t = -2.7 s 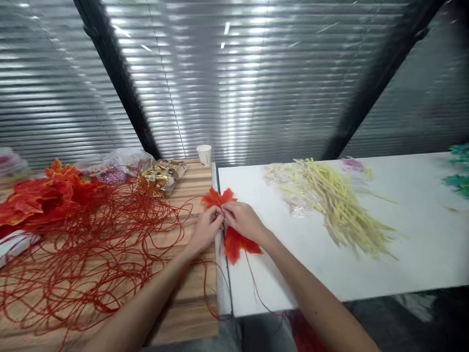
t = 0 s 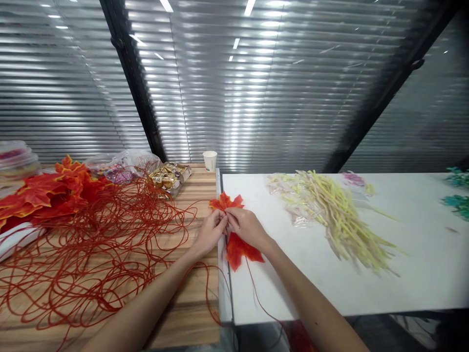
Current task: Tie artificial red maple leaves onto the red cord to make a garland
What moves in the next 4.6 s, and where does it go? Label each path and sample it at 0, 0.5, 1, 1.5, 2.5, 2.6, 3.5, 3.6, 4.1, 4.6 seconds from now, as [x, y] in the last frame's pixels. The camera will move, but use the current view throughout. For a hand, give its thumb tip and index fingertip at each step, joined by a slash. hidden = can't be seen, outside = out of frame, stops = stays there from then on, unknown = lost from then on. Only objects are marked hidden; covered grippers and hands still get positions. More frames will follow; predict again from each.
red maple leaf sprig with two leaves: [236, 245] [237, 245] [238, 245] [238, 246] [236, 246] [235, 246] [246, 252] [247, 255] [249, 258] [249, 261]
left hand: [229, 217]/[228, 222] [228, 217]/[228, 222] [228, 219]/[228, 224] [228, 222]/[228, 225] [228, 220]/[228, 224] [228, 219]/[228, 224] [224, 212]/[224, 216] [224, 212]/[223, 215] stops
right hand: [230, 216]/[225, 219] [230, 217]/[226, 221] [230, 217]/[228, 223] [231, 217]/[229, 223] [231, 218]/[229, 222] [231, 218]/[229, 221] [229, 212]/[221, 209] [229, 213]/[221, 209] [229, 213]/[222, 214] [228, 214]/[222, 216]

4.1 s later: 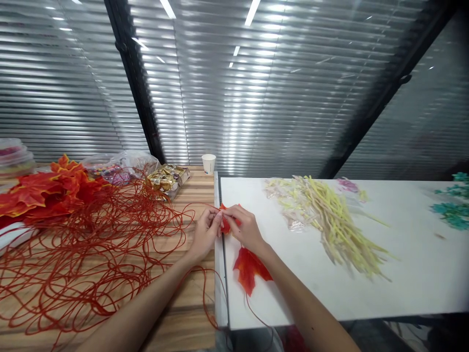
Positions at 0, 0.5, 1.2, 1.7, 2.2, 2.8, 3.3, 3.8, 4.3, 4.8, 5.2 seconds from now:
right hand: [227, 216]/[220, 217] [226, 218]/[220, 219] [225, 220]/[217, 218] [224, 220]/[216, 217] [225, 219]/[217, 218] [224, 221]/[216, 218] [224, 222]/[217, 223] [224, 223]/[218, 226] [224, 223]/[220, 227] stops

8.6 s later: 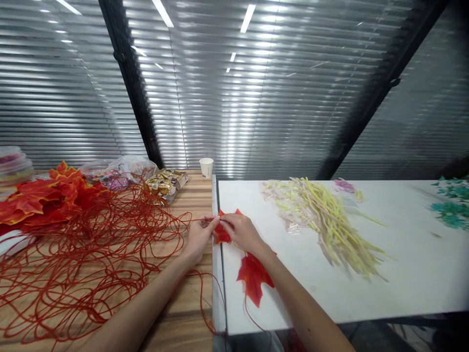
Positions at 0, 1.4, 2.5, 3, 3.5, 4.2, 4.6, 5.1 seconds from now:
right hand: [225, 222]/[219, 225] [230, 213]/[227, 216] [229, 215]/[225, 218] [228, 215]/[224, 218] [228, 216]/[224, 220] [226, 218]/[221, 222] [225, 219]/[221, 226] [225, 220]/[221, 226]

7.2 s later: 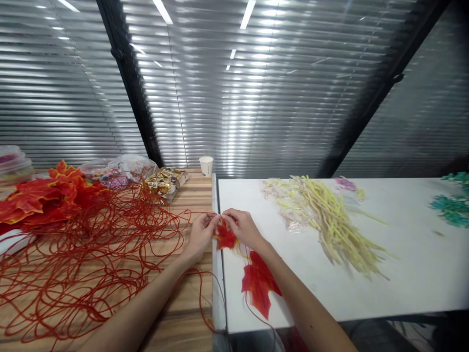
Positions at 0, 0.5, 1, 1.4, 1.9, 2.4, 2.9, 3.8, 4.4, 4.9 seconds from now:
red maple leaf sprig with two leaves: [256, 272] [257, 269] [257, 269] [258, 267] [258, 267] [258, 267] [245, 244] [223, 212] [229, 230] [230, 237]
long tangled red cord: [98, 258] [95, 260] [97, 260] [96, 262] [98, 268] [93, 262] [83, 263] [79, 261] [85, 263] [88, 265]
left hand: [221, 216]/[220, 219] [224, 220]/[223, 224] [227, 223]/[227, 222] [215, 217]/[217, 216] [182, 175]/[184, 173] [189, 240]/[200, 237] [224, 228]/[222, 232] [225, 189]/[221, 189] [227, 215]/[222, 209] [230, 219]/[227, 212]
right hand: [226, 217]/[221, 221] [232, 214]/[225, 219] [226, 219]/[222, 220] [239, 203]/[235, 205] [238, 204]/[236, 206] [241, 201]/[238, 203] [243, 200]/[240, 202] [250, 196]/[246, 197] [235, 205]/[234, 206] [231, 210]/[230, 212]

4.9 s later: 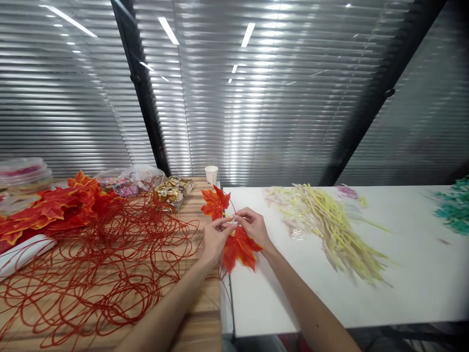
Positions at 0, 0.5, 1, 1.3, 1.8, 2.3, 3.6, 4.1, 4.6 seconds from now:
red maple leaf sprig with two leaves: [237, 242] [237, 244] [236, 244] [237, 245] [240, 245] [243, 243] [369, 230] [359, 226] [349, 232]
left hand: [236, 225]/[233, 219] [236, 225]/[232, 219] [235, 227]/[232, 220] [237, 227]/[233, 221] [240, 230]/[236, 223] [237, 223]/[231, 210] [220, 217]/[221, 219] [223, 219]/[224, 209] [222, 222]/[227, 207]
right hand: [237, 217]/[236, 218] [236, 218]/[235, 219] [233, 222]/[230, 224] [234, 220]/[232, 221] [234, 223]/[234, 223] [238, 220]/[235, 220] [352, 215]/[344, 215] [333, 213]/[344, 223] [233, 219]/[229, 218]

